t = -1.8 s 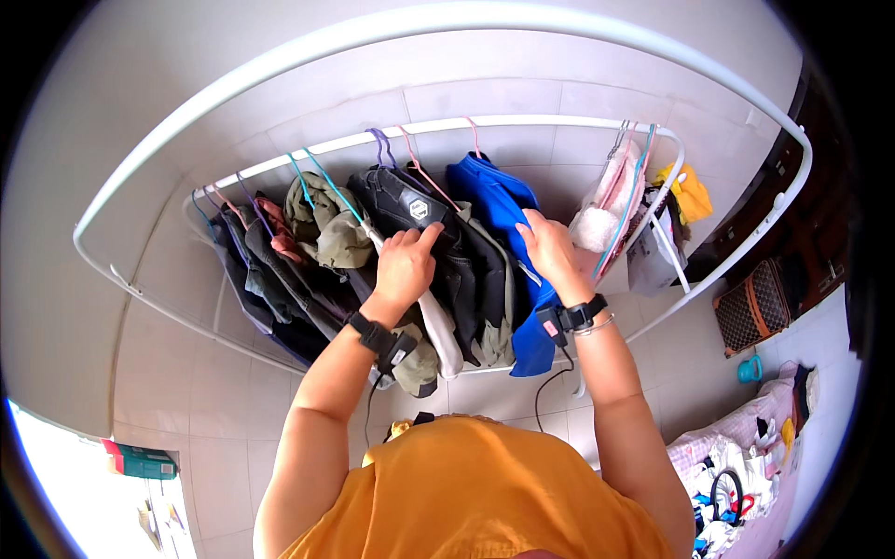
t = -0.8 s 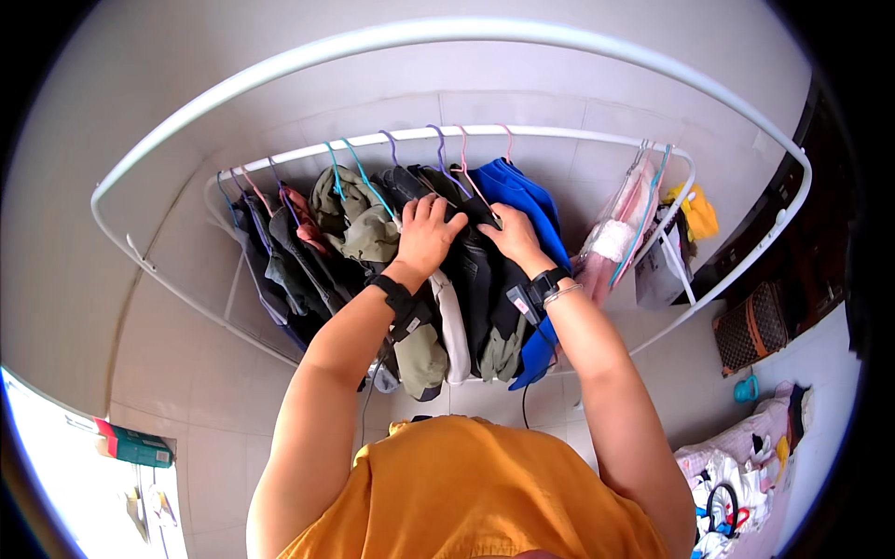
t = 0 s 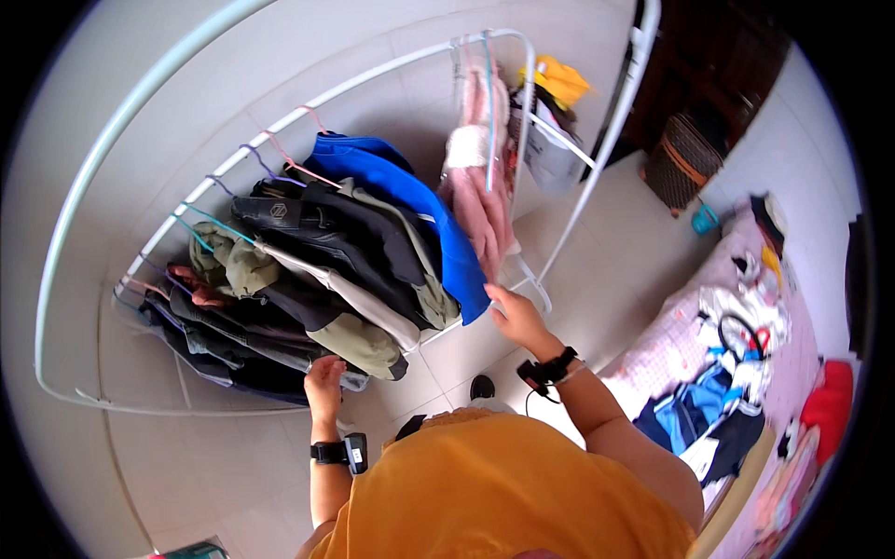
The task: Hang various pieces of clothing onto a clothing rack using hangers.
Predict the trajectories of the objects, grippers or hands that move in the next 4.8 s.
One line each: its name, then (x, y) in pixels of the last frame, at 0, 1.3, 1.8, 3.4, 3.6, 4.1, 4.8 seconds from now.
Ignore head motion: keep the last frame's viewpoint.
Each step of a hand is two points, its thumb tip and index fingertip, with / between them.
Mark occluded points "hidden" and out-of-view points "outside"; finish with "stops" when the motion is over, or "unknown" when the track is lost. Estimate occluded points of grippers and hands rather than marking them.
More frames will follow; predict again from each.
black and white varsity jacket: (730, 444) (730, 444) (736, 434) hidden (824, 428) (827, 427) hidden
left hand: (337, 361)/(336, 357) (623, 397)/(619, 396) (649, 379)/(645, 378) unknown
right hand: (493, 310)/(491, 285) (722, 418)/(728, 419) (730, 438)/(738, 430) unknown

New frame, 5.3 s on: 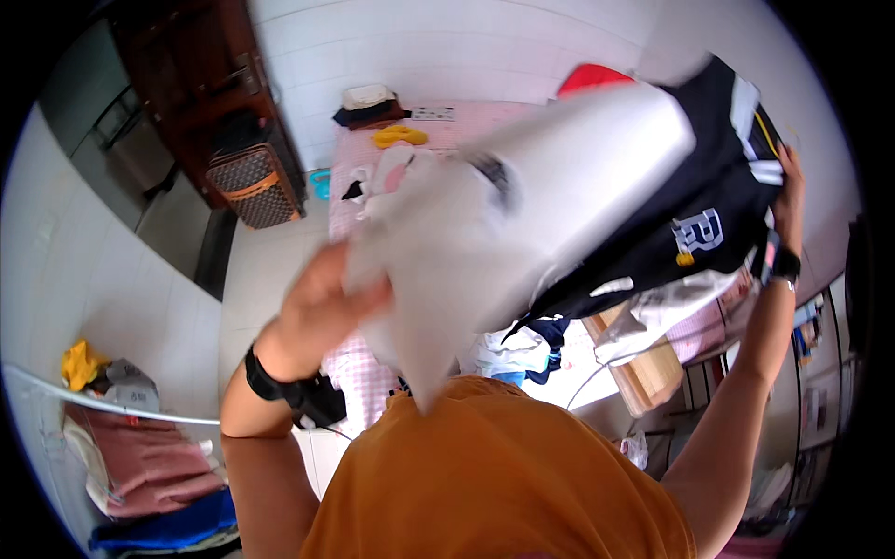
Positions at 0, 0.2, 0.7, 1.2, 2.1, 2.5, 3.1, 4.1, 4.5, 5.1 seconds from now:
black and white varsity jacket: (629, 224) (637, 344) (649, 391) (541, 293) (450, 308) (467, 121) (484, 168) stops
yellow hanger: (765, 133) (753, 143) (705, 179) (615, 240) (717, 324) (605, 378) (460, 362) (349, 318) (409, 395) (271, 460)
pink hanger: (496, 244) (496, 244) (496, 244) (496, 244) (496, 244) (496, 244) (496, 244) (494, 279) (399, 369) (266, 450)
left hand: (379, 291)/(414, 272) (421, 538)/(466, 542) (405, 490)/(438, 461) (463, 273)/(452, 240) (457, 205)/(449, 209) (510, 210)/(508, 169) (439, 358)/(438, 363) (356, 322)/(367, 329) (401, 368)/(414, 362) (241, 431)/(245, 416)
right hand: (778, 138)/(772, 132) (794, 171)/(789, 159) (784, 181)/(786, 165) (652, 210)/(674, 227) (689, 359)/(691, 363) (637, 386)/(636, 386) (489, 380)/(477, 357) (470, 298)/(467, 299) (427, 346)/(415, 338) (285, 428)/(279, 422)

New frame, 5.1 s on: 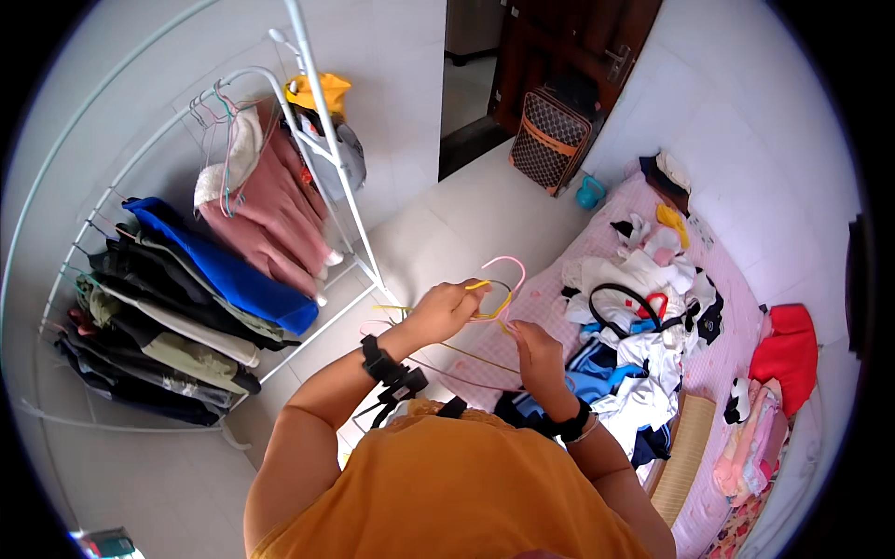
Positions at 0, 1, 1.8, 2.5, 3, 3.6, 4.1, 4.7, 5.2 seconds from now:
yellow hanger: (468, 335) (308, 210) (252, 97) (242, 133) (238, 122) (247, 115) (248, 135) hidden hidden
pink hanger: (489, 328) (330, 213) (254, 98) (241, 139) (239, 127) (242, 123) (241, 143) hidden hidden
thin gray wire hanger: hidden hidden hidden hidden hidden hidden hidden (559, 398) (567, 329)
left hand: (479, 293)/(489, 286) (349, 194)/(342, 169) (250, 283)/(243, 274) (261, 295)/(256, 288) (222, 228)/(198, 219) (269, 188)/(234, 177) (258, 216)/(211, 203) (386, 341)/(388, 339) (549, 361)/(544, 363)
right hand: (516, 330)/(513, 320) (384, 227)/(379, 216) (259, 106)/(259, 102) (241, 134)/(240, 132) (242, 116)/(237, 121) (251, 123)/(246, 129) (267, 154)/(272, 134) (563, 415)/(567, 409) (612, 382)/(608, 383)

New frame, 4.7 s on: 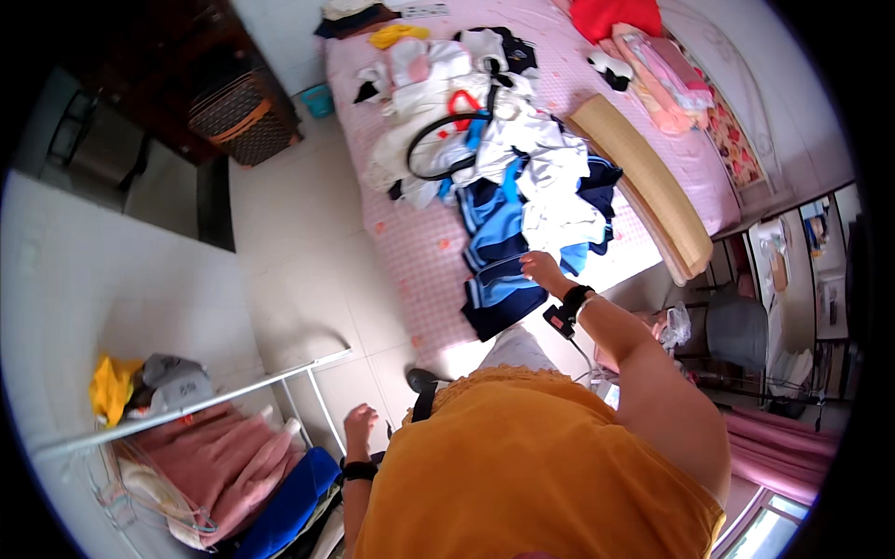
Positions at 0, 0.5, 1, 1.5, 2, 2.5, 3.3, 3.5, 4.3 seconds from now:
white shirt on wire hanger: (559, 207) (560, 187) (558, 195) (549, 195) (560, 140) (443, 159) (530, 113) (538, 98) (554, 27)
blue track jacket on purple hanger: (496, 252) (496, 252) (496, 252) (496, 252) (496, 252) (517, 248) (587, 173) (643, 151) (720, 152)
thin gray wire hanger: (501, 266) (435, 222) (435, 222) (435, 222) hidden hidden hidden hidden hidden
left hand: (367, 407)/(367, 402) (458, 270)/(457, 271) (532, 252)/(534, 240) (531, 289)/(537, 279) (517, 169)/(512, 165) (384, 189)/(371, 189) (484, 150)/(477, 153) (463, 121)/(458, 123) (481, 22)/(483, 26)
right hand: (521, 267)/(517, 259) (515, 197)/(513, 200) (546, 231)/(551, 219) (531, 168)/(535, 170) (574, 249)/(558, 238) (539, 220)/(539, 206) (636, 143)/(647, 154) (680, 125)/(692, 138) (736, 104)/(734, 91)

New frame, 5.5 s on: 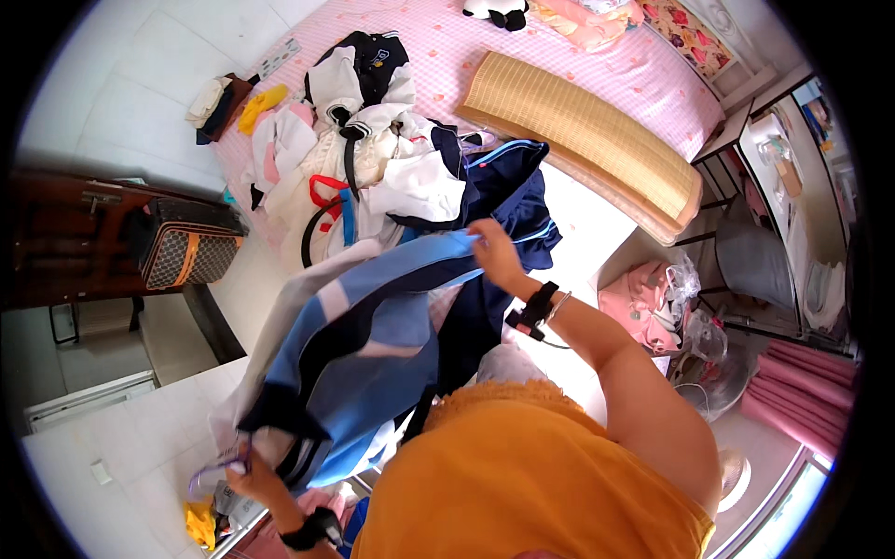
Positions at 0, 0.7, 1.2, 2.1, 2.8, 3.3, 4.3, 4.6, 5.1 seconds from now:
white shirt on wire hanger: (287, 328) (318, 368) (350, 384) (326, 532) outside outside (339, 553) outside outside
blue track jacket on purple hanger: (364, 349) (378, 375) (398, 393) (402, 522) outside outside (364, 552) outside (339, 542)
navy garment on purple hanger: (450, 151) (443, 143) (340, 74) outside outside outside outside outside outside
pink fleece-trimmed jacket: (286, 543) (286, 543) (286, 543) (286, 543) (286, 543) (286, 543) (281, 556) outside outside
left hand: (241, 435)/(241, 443) (267, 514)/(250, 514) (301, 459)/(296, 462) (320, 544)/(275, 548) outside outside outside outside/(263, 557) outside
right hand: (477, 237)/(472, 229) (441, 147)/(441, 147) outside (395, 542)/(381, 514) outside outside (352, 558)/(338, 556) outside (309, 547)/(297, 545)

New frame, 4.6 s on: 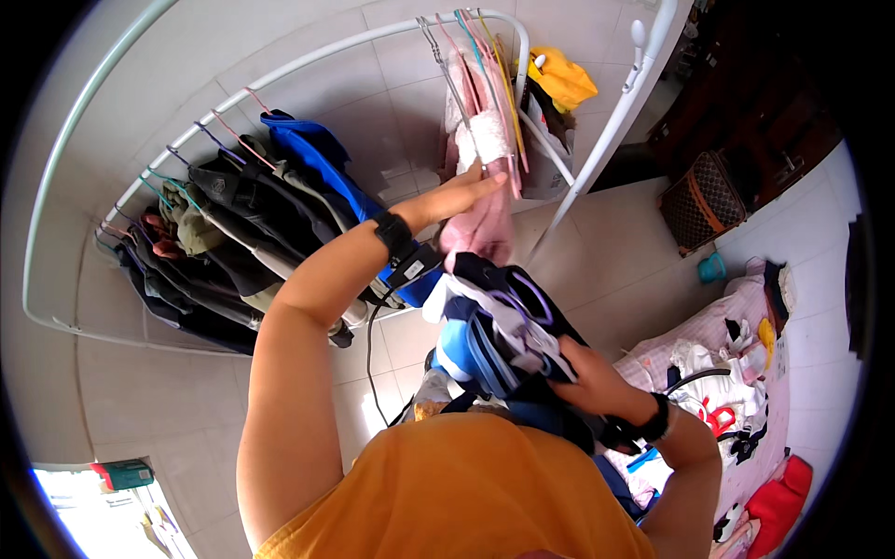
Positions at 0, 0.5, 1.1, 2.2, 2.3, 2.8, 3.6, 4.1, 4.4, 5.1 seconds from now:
white shirt on wire hanger: (510, 321) (468, 223) (478, 224) hidden hidden (348, 155) (359, 146) (361, 169) stops
blue track jacket on purple hanger: (482, 356) (448, 287) (439, 272) (375, 297) (376, 301) (357, 270) (365, 210) (356, 210) (362, 199) (322, 266)
navy garment on purple hanger: (517, 291) (452, 193) (465, 191) hidden hidden (367, 142) (339, 85) (366, 139) stops
pink fleece-trimmed jacket: (480, 168) (468, 127) (468, 127) (445, 127) (445, 123) (448, 109) (421, 84) stops
royal blue jacket: (329, 175) (331, 177) (344, 207) (303, 163) stops
left hand: (504, 172)/(486, 156) (387, 196)/(361, 196) (372, 287)/(372, 280) (441, 150)/(410, 128) (448, 148)/(413, 121) (482, 152)/(451, 123) (327, 158)/(312, 131) (337, 173)/(316, 141) (378, 258)/(392, 232) (395, 330)/(403, 311)
right hand: (550, 380)/(550, 352) (496, 267)/(503, 248) (511, 270)/(515, 248) (395, 220)/(400, 188) (385, 214)/(397, 186) (363, 200)/(373, 186) (350, 123)/(360, 109) (372, 127)/(378, 108) (438, 256)/(430, 228) (496, 386)/(493, 383)

